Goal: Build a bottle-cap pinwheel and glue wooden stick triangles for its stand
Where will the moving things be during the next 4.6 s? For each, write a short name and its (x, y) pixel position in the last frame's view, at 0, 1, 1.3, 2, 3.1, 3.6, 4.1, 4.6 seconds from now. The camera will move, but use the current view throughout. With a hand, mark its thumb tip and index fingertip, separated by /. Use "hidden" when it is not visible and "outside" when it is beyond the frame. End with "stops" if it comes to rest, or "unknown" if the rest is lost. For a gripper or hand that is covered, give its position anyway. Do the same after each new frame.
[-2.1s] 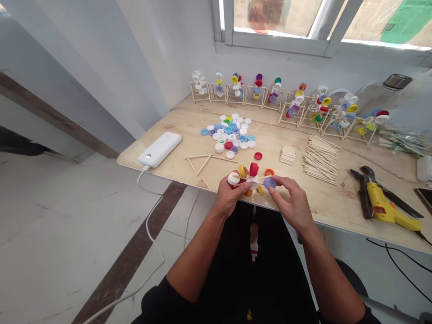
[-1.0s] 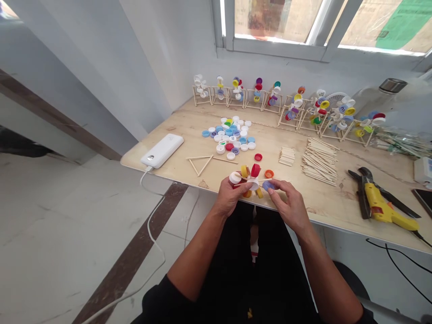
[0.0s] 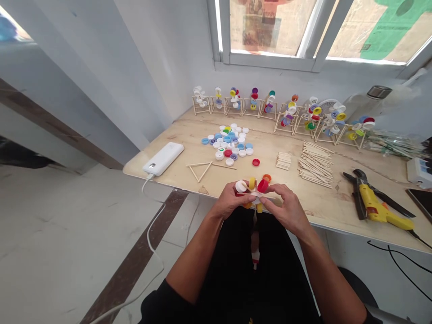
bottle-cap pinwheel: (256, 193) (255, 188) (251, 188) (246, 183) (253, 184) stops
yellow hot glue gun: (376, 207) (376, 207) (376, 207) (376, 207) (371, 206) (403, 218) (297, 213) (288, 209)
left hand: (256, 199)/(255, 190) (252, 196)/(252, 182) (252, 195)/(253, 185) (247, 186)/(245, 178) (255, 188)/(251, 180) (253, 187)/(249, 178) stops
right hand: (262, 198)/(261, 192) (260, 192)/(260, 185) (256, 192)/(255, 188) (267, 181)/(267, 177) (379, 221)/(375, 203) (378, 219)/(378, 213) (287, 217)/(287, 219) (279, 213)/(285, 223)

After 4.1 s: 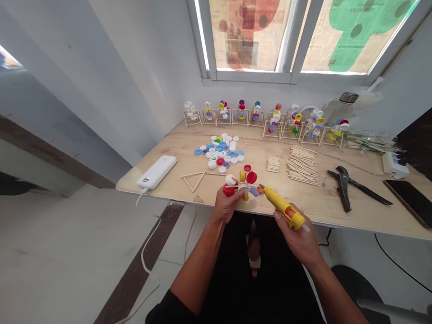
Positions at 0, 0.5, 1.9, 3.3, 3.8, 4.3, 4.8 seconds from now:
yellow hot glue gun: (285, 209) (276, 206) (277, 206) (375, 205) (361, 198) (356, 198) (352, 197)
right hand: (276, 214)/(277, 217) (269, 211)/(276, 221) (271, 211)/(277, 221) (364, 211)/(364, 192) (365, 206)/(361, 194) (363, 209)/(358, 192) (298, 195)/(294, 187)

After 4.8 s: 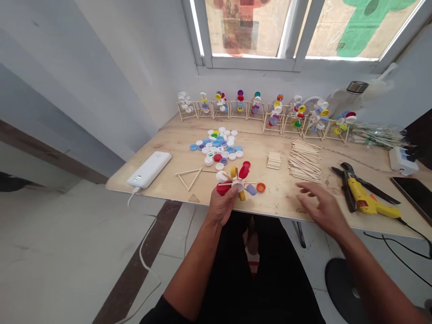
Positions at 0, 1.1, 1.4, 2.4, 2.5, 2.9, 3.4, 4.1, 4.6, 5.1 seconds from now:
right hand: (301, 196)/(297, 187) (262, 185)/(258, 175) (259, 186)/(257, 176) (258, 192)/(255, 178) (259, 192)/(256, 180) (256, 189)/(254, 186) (257, 188)/(254, 188) (257, 189)/(256, 190) (257, 190)/(256, 189) (279, 190)/(275, 185)

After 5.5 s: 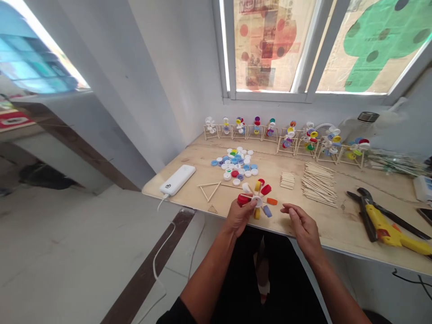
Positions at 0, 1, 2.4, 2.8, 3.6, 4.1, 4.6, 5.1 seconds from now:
bottle-cap pinwheel: (257, 200) (254, 209) (222, 200) (228, 200) (231, 202) (241, 206) (251, 204) (255, 206)
orange bottle cap: (271, 202) (269, 210) (237, 196) (242, 196) (244, 196) (246, 205) (249, 216) (252, 229)
thin wooden axle stick: (232, 187) (232, 187) (261, 200) (250, 214) (245, 215) (255, 214) (264, 212) (269, 215)
left hand: (256, 203)/(254, 196) (251, 212)/(249, 203) (222, 204)/(218, 200) (230, 205)/(222, 199) (236, 207)/(227, 198) (245, 215)/(230, 195) (243, 230)/(237, 198) (240, 212)/(241, 197)
right hand: (290, 210)/(283, 207) (291, 206)/(287, 201) (273, 212)/(271, 211) (265, 227)/(260, 228) (255, 226)/(251, 226) (258, 218)/(253, 218) (268, 215)/(264, 214) (274, 217)/(270, 217)

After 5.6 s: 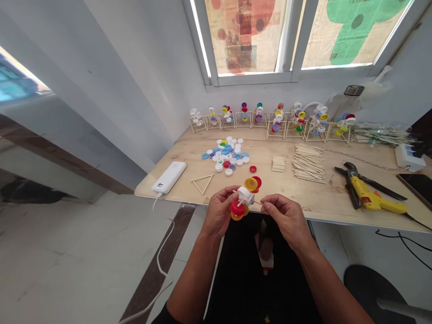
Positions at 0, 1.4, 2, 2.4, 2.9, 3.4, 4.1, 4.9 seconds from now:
bottle-cap pinwheel: (246, 197) (262, 196) (261, 191) (255, 190) (257, 191) (260, 192) (259, 193) (263, 194)
orange bottle cap: hidden (268, 180) (259, 183) (253, 189) (255, 190) (260, 193) (256, 188) (263, 193)
thin wooden axle stick: (255, 202) (253, 192) (252, 193) (261, 186) (263, 188) (267, 188) (267, 188) (271, 190)
left hand: (241, 194)/(240, 188) (245, 189)/(245, 186) (245, 196)/(249, 194) (248, 194)/(251, 195) (249, 195)/(253, 196) (252, 197)/(256, 197) stops
right hand: (264, 203)/(260, 203) (268, 195)/(267, 201) (267, 189)/(266, 192) (267, 187)/(265, 188) (269, 187)/(271, 195) (275, 189)/(276, 196) (277, 186)/(274, 193) (278, 190)/(278, 197)

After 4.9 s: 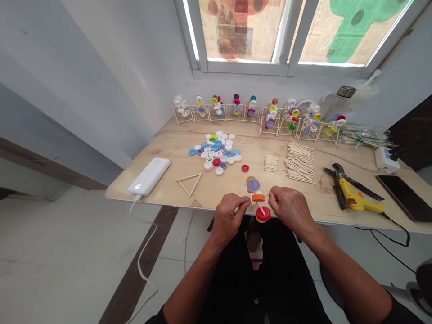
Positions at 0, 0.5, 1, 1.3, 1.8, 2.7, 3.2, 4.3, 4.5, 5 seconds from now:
bottle-cap pinwheel: (258, 199) (257, 199) (255, 198) (252, 197) (260, 212) (256, 223) (269, 207) (275, 208) (275, 204) (267, 194)
orange bottle cap: (258, 197) (257, 201) (255, 202) (248, 195) (259, 204) (259, 217) (279, 199) (287, 199) (288, 196) (279, 188)
thin wooden axle stick: (266, 194) (264, 197) (263, 193) (261, 192) (268, 207) (245, 220) (257, 201) (263, 200) (263, 196) (252, 187)
wooden stick triangle: (190, 183) (190, 183) (190, 183) (190, 183) (190, 183) (190, 183) (190, 183) (197, 195) (209, 185) (231, 186)
left hand: (249, 204)/(252, 203) (248, 204)/(251, 204) (245, 203)/(249, 203) (245, 202)/(248, 204) (251, 212)/(256, 214) (244, 225)/(246, 225) (181, 189)/(184, 192) (185, 193)/(185, 196) (203, 188)/(202, 186) (229, 190)/(229, 187)
right hand: (273, 194)/(273, 201) (271, 193)/(268, 204) (276, 192)/(271, 196) (283, 213)/(282, 227) (290, 214)/(283, 201) (271, 225)/(263, 220) (277, 214)/(272, 210) (284, 217)/(278, 211) (283, 214)/(277, 209) (270, 200)/(266, 200)

